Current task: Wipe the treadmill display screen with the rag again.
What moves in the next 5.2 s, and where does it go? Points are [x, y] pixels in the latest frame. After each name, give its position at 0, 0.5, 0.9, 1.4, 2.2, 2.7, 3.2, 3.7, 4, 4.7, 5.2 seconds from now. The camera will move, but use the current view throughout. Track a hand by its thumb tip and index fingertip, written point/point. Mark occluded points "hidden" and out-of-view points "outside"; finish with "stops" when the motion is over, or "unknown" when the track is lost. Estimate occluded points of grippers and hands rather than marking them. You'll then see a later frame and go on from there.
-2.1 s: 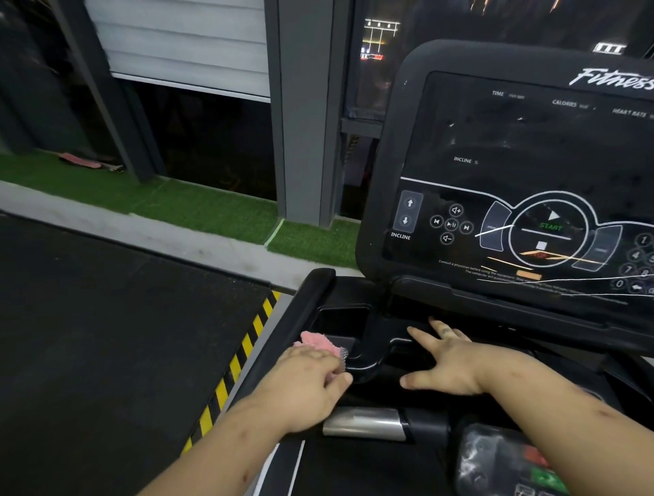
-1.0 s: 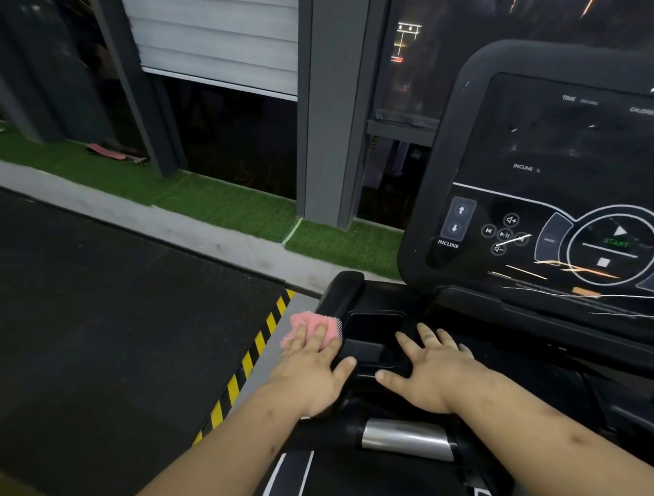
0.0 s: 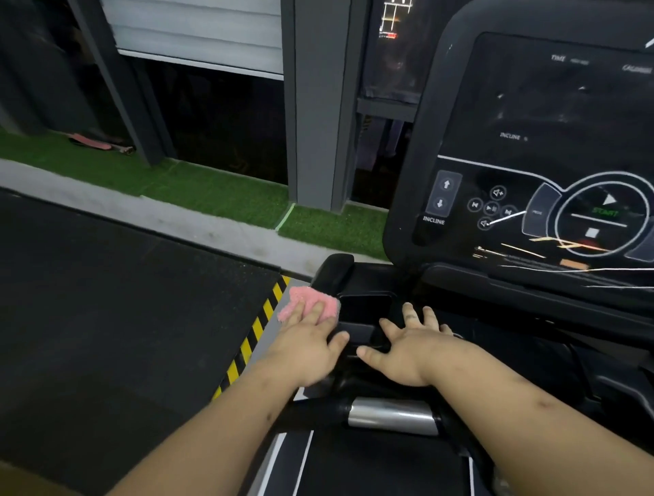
pink rag: [310, 305] [317, 300] [326, 285] [315, 301] [337, 331] [347, 336] [387, 282] [422, 233] [428, 192] [423, 210] [471, 57]
left hand: [344, 332]/[335, 311] [347, 324]/[338, 307] [353, 305]/[346, 283] [339, 320]/[334, 303] [366, 358]/[367, 334] [348, 354]/[366, 343] [389, 299]/[400, 285] [421, 268]/[441, 249] [420, 227]/[447, 205] [416, 249]/[449, 218] [459, 88]/[489, 61]
right hand: [358, 348]/[382, 317] [362, 352]/[386, 319] [362, 351]/[384, 318] [361, 356]/[386, 317] [377, 373]/[386, 317] [379, 368]/[388, 311] [412, 327]/[410, 273] [463, 322]/[465, 257] [456, 316]/[463, 253] [496, 226]/[517, 151] [499, 226]/[520, 150]

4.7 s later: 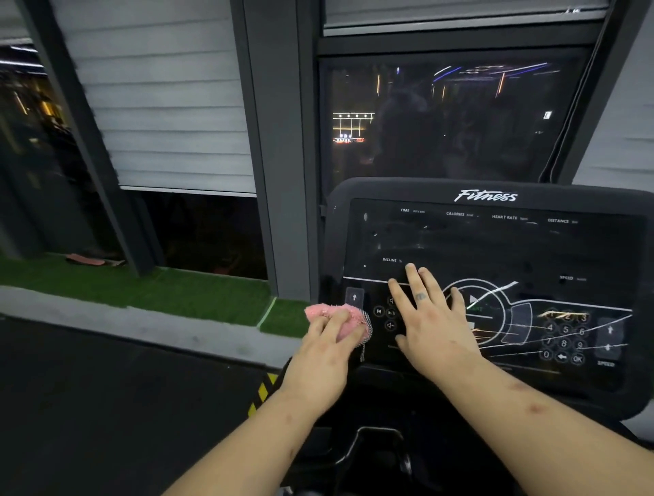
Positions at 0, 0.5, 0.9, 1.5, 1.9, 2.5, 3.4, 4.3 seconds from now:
pink rag: [340, 320] [350, 213] [348, 231] [345, 213] [340, 264] [334, 321] [384, 239] [396, 226]
left hand: [339, 354]/[361, 325] [346, 233]/[363, 215] [341, 249]/[354, 232] [348, 239]/[362, 208] [343, 287]/[355, 261] [342, 340]/[353, 311] [372, 233]/[388, 219] [379, 252]/[376, 200]
right hand: [395, 329]/[395, 272] [398, 329]/[396, 272] [398, 328]/[396, 272] [397, 330]/[395, 272] [407, 330]/[397, 274] [412, 327]/[396, 274] [390, 256]/[403, 214] [393, 248]/[397, 210]

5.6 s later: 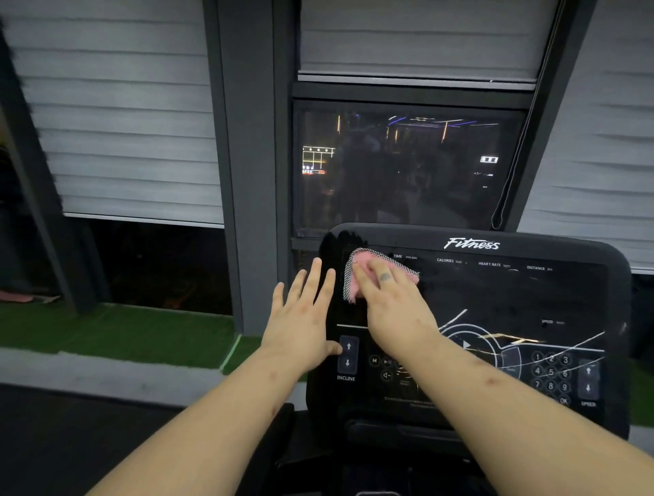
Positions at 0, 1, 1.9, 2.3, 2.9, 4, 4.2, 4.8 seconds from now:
pink rag: [374, 274] [374, 358] [388, 267] [401, 338] [414, 303] [400, 262] [394, 302] [389, 305]
left hand: [343, 341]/[329, 264] [346, 341]/[328, 269] [345, 367]/[337, 305] [344, 367]/[337, 305] [373, 363]/[357, 293] [382, 337]/[354, 268] [380, 338]/[351, 269] [377, 338]/[350, 269]
right hand: [375, 304]/[359, 261] [396, 415]/[361, 357] [399, 288]/[377, 254] [419, 364]/[389, 321] [427, 342]/[408, 292] [405, 294]/[387, 246] [408, 356]/[384, 306] [397, 353]/[377, 302]

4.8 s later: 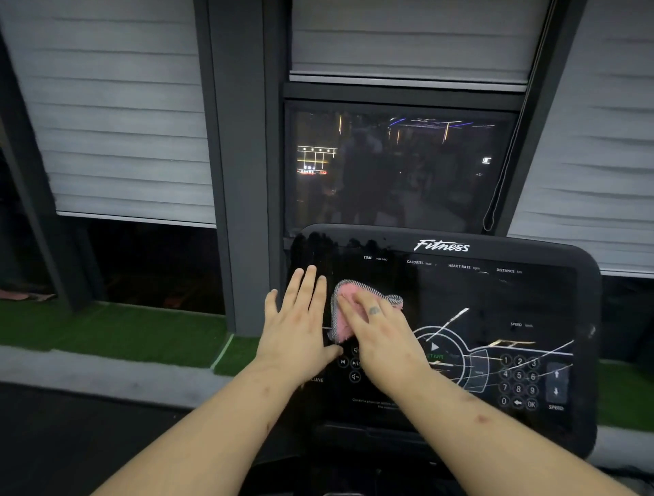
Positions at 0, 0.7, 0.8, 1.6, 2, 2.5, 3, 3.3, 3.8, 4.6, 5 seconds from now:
pink rag: [359, 307] [426, 321] [427, 308] [432, 273] [429, 318] [426, 336] [478, 298] [494, 294] [510, 303] [464, 316] [425, 360]
left hand: [344, 339]/[319, 270] [335, 351]/[315, 282] [336, 351]/[315, 282] [336, 352]/[315, 282] [335, 353]/[314, 282] [387, 356]/[376, 288] [384, 356]/[375, 288] [386, 355]/[376, 288] [395, 350]/[385, 284] [394, 355]/[383, 290] [368, 377]/[356, 313]
right hand: [365, 354]/[347, 303] [434, 360]/[421, 305] [431, 337]/[421, 288] [433, 292]/[438, 247] [433, 341]/[431, 290] [419, 376]/[418, 320] [464, 311]/[489, 269] [473, 310]/[502, 271] [497, 319]/[527, 279] [448, 335]/[462, 281] [420, 396]/[411, 341]

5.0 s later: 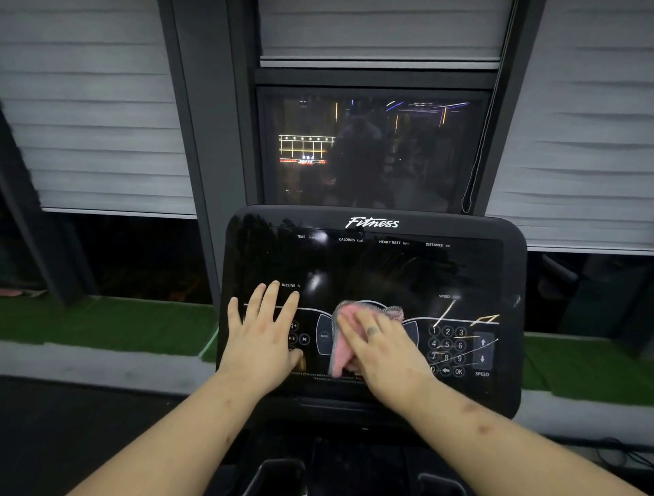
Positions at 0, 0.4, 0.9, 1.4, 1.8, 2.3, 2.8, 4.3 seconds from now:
pink rag: [359, 333] [354, 314] [346, 360] [324, 297] [314, 369] [294, 357] [335, 286] [327, 279]
left hand: [302, 350]/[291, 290] [295, 348]/[285, 290] [288, 353]/[277, 293] [270, 356]/[261, 299] [254, 361]/[254, 309] [257, 362]/[259, 308] [282, 353]/[277, 299] [309, 320]/[298, 264]
right hand: [354, 367]/[346, 316] [349, 344]/[345, 295] [350, 392]/[328, 349] [318, 333]/[311, 289] [328, 404]/[303, 360] [298, 401]/[283, 346] [310, 320]/[326, 278] [326, 330]/[316, 292]

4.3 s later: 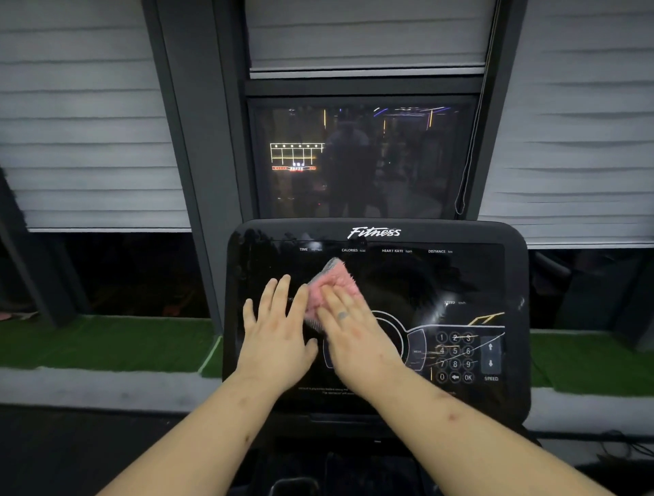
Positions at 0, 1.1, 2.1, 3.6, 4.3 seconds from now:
pink rag: [331, 291] [432, 266] [467, 306] [505, 348] [492, 293]
left hand: [315, 334]/[302, 278] [359, 333]/[343, 267] [392, 340]/[382, 277] [434, 344]/[429, 282] [433, 344]/[429, 282]
right hand: [333, 343]/[321, 305] [413, 301]/[424, 263] [450, 344]/[456, 307] [501, 402]/[502, 350] [484, 346]/[484, 296]

